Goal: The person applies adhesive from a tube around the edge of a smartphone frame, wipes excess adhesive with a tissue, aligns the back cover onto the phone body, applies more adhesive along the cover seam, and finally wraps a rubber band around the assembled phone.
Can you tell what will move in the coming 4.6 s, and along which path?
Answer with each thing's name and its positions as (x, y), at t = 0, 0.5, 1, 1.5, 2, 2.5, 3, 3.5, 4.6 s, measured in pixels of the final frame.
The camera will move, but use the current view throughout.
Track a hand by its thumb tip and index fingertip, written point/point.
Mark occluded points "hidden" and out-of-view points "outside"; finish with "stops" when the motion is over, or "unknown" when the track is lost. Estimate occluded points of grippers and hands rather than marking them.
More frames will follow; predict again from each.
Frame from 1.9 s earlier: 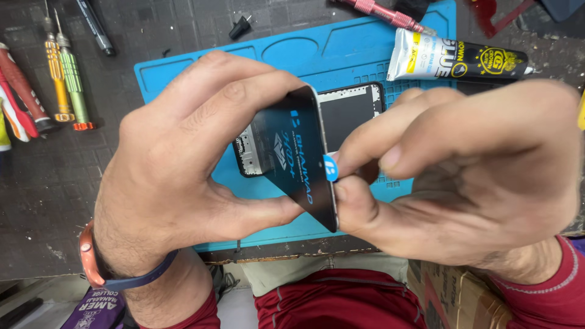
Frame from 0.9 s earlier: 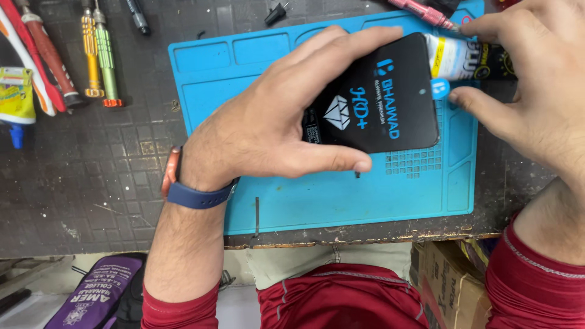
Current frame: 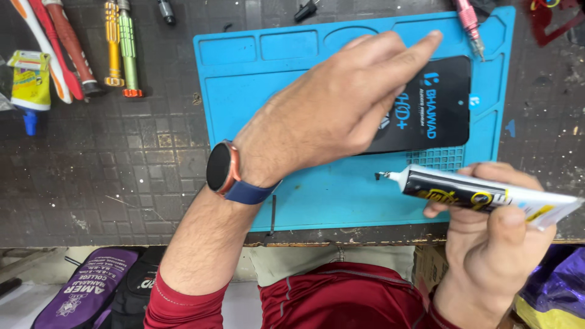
black phone panel with BHAJWAD film: (409, 110) (386, 93) (381, 89) (379, 88) (378, 87) (374, 83) (371, 81) stops
black and silver glue tube: (484, 195) (387, 183) (376, 171) (376, 162) (379, 156) (391, 147) (400, 145) (412, 143) (441, 145)
left hand: (389, 97)/(432, 39) (372, 79)/(401, 25) (363, 72)/(389, 22) (365, 69)/(391, 22) (360, 67)/(389, 22) (356, 68)/(382, 22) (356, 64)/(379, 27) (357, 60)/(380, 24) (362, 55)/(379, 33)
right hand: (514, 218)/(488, 186) (426, 201)/(399, 165) (413, 179)/(390, 154) (409, 170)/(391, 149) (411, 163)/(393, 143) (421, 159)/(400, 137) (432, 159)/(408, 137) (446, 163)/(420, 143) (488, 170)/(449, 149)

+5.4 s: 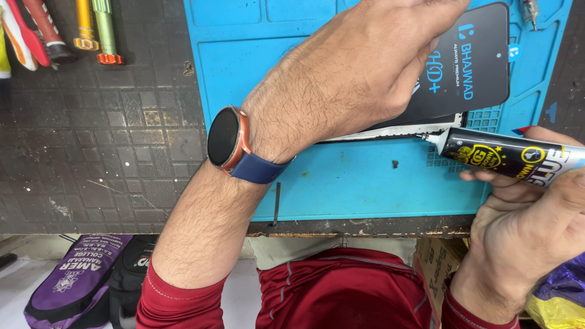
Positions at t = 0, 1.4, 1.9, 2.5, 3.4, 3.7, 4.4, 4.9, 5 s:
black phone panel with BHAJWAD film: (437, 71) (441, 75) (442, 75) (443, 77) (438, 80) (439, 81) (449, 92) (445, 89) (435, 88)
open smartphone frame: (388, 131) (388, 131) (388, 131) (388, 131) (388, 131) (388, 131) (388, 131) (352, 154) (345, 159)
black and silver glue tube: (523, 159) (550, 161) (555, 160) (555, 160) (549, 151) (546, 158) (553, 186) (573, 155) (579, 137)
small red and blue sticker tab: (521, 131) (558, 135) (568, 136) (574, 136) hidden hidden hidden hidden hidden
left hand: (422, 44)/outside (429, 47)/(473, 7) (432, 49)/(470, 14) (432, 51)/(471, 19) (425, 56)/(462, 29) (423, 56)/(463, 27) (438, 60)/(484, 22) (434, 48)/outside (421, 40)/outside
right hand: (577, 195)/(522, 162) outside/(550, 163) outside/(560, 163) outside/(563, 163) outside/(560, 163) outside/(560, 164) outside/(553, 182) outside/(577, 151) outside

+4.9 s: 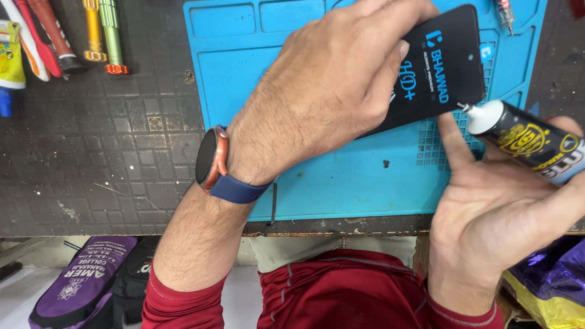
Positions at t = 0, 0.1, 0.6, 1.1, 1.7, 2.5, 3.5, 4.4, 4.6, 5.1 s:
black phone panel with BHAJWAD film: (409, 84) (401, 84) (393, 80) (409, 59) (401, 51) (396, 54) (396, 55) (394, 58) stops
open smartphone frame: (339, 149) (331, 153) (345, 161) (339, 140) stops
black and silver glue tube: (534, 143) (537, 127) (571, 10) (501, 200) (383, 196) (384, 192) (386, 193) (401, 163) stops
small red and blue sticker tab: hidden hidden hidden hidden (408, 183) (404, 178) hidden (423, 139) (420, 137) (416, 139)
left hand: (398, 49)/(433, 3) (387, 42)/outside (372, 39)/outside (397, 11)/(381, 15) (388, 4)/(377, 19) (383, 7)/(377, 17) (381, 9)/(370, 27) (378, 13)/(370, 20) (375, 13)/(368, 24) (374, 13)/(356, 43)
right hand: outside/(538, 140) outside/(547, 122) (578, 89)/(538, 51) (515, 229)/(508, 190) (382, 211)/(406, 185) (381, 205)/(407, 178) (391, 211)/(409, 180) (418, 177)/(436, 150) (414, 173)/(431, 149) (414, 176)/(431, 151)

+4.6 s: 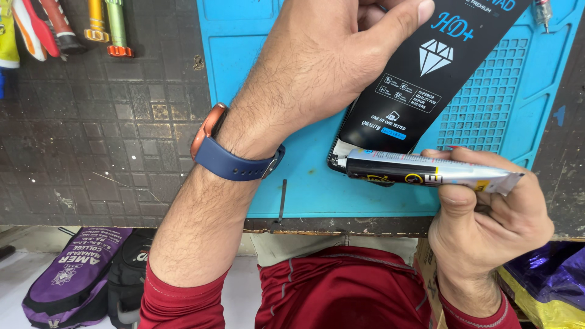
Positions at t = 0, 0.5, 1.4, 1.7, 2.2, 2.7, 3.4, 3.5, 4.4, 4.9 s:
black phone panel with BHAJWAD film: (434, 58) (432, 60) (432, 62) (432, 63) (432, 62) (432, 64) (438, 64) (438, 64) (443, 65) (446, 64)
black and silver glue tube: (425, 172) (425, 173) (440, 179) (451, 182) (459, 184) (467, 188) (483, 192) (485, 192) (501, 197) (510, 200)
small red and blue sticker tab: (453, 147) (449, 149) (465, 154) (474, 157) (483, 160) (489, 163) (504, 167) (507, 167) (523, 170) (534, 173)
left hand: (420, 7)/(407, 19) (417, 7)/(391, 39) (422, 8)/(379, 48) (421, 10)/(378, 50) (420, 13)/(382, 46) (419, 15)/(381, 47) (416, 17)/(388, 44) (425, 12)/(386, 44) (423, 19)/(397, 47) (431, 14)/(395, 50)
right hand: (448, 187)/(462, 159) (447, 190)/(462, 162) (464, 197)/(475, 169) (473, 204)/(483, 172) (478, 207)/(489, 179) (486, 206)/(496, 185) (504, 215)/(512, 191) (504, 215)/(513, 192) (526, 222)/(530, 196) (533, 223)/(536, 200)

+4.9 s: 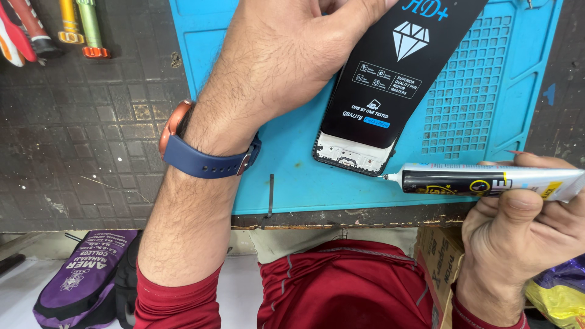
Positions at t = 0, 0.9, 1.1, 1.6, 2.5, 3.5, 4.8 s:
black phone panel with BHAJWAD film: (409, 41) (409, 42) (409, 43) (407, 44) (417, 37) (417, 42) (404, 80)
open smartphone frame: (353, 151) (353, 151) (353, 151) (353, 151) (353, 151) (353, 151) (439, 69)
black and silver glue tube: (491, 181) (497, 174) (498, 172) (499, 168) (512, 161) (515, 155) (391, 163)
small red and blue sticker tab: (514, 152) (530, 148) (532, 146) (534, 142) (546, 139) (555, 136) hidden
left hand: outside/(358, 30) outside/(359, 20) outside/(360, 18) outside/(359, 19) outside/(371, 9) outside/(363, 28) (382, 34)/outside
right hand: (513, 203)/(518, 180) (524, 197)/(524, 172) (524, 197)/(524, 172) (526, 194)/(527, 168) (538, 186)/(539, 167) (526, 180)/(533, 173) (323, 168)/(433, 144)

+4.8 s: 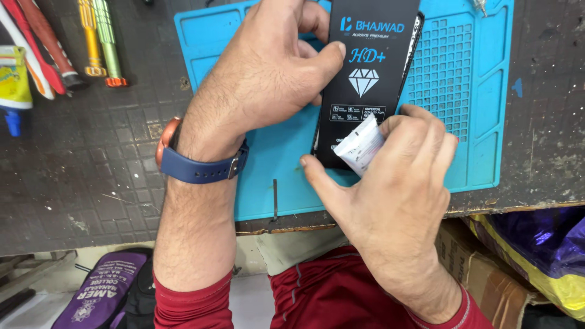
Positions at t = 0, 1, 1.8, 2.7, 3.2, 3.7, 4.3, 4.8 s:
black phone panel with BHAJWAD film: (364, 80) (353, 69) (367, 46) (341, 37) (330, 34) stops
open smartphone frame: (407, 73) (384, 75) (343, 103) stops
black and silver glue tube: (362, 146) (421, 95) (567, 123) (335, 122) (319, 118) (319, 119) (326, 123) (339, 114)
left hand: (341, 47)/(327, 15) (333, 94)/(298, 28) (296, 19)/(292, 11) (260, 19)/outside (251, 13)/outside (252, 16)/outside (256, 17)/outside (257, 19)/outside
right hand: (310, 157)/(391, 126) (422, 116)/(422, 54) (508, 159)/(564, 79) (340, 143)/(350, 105) (324, 138)/(331, 104) (324, 137)/(333, 105) (330, 140)/(339, 108) (348, 131)/(365, 98)

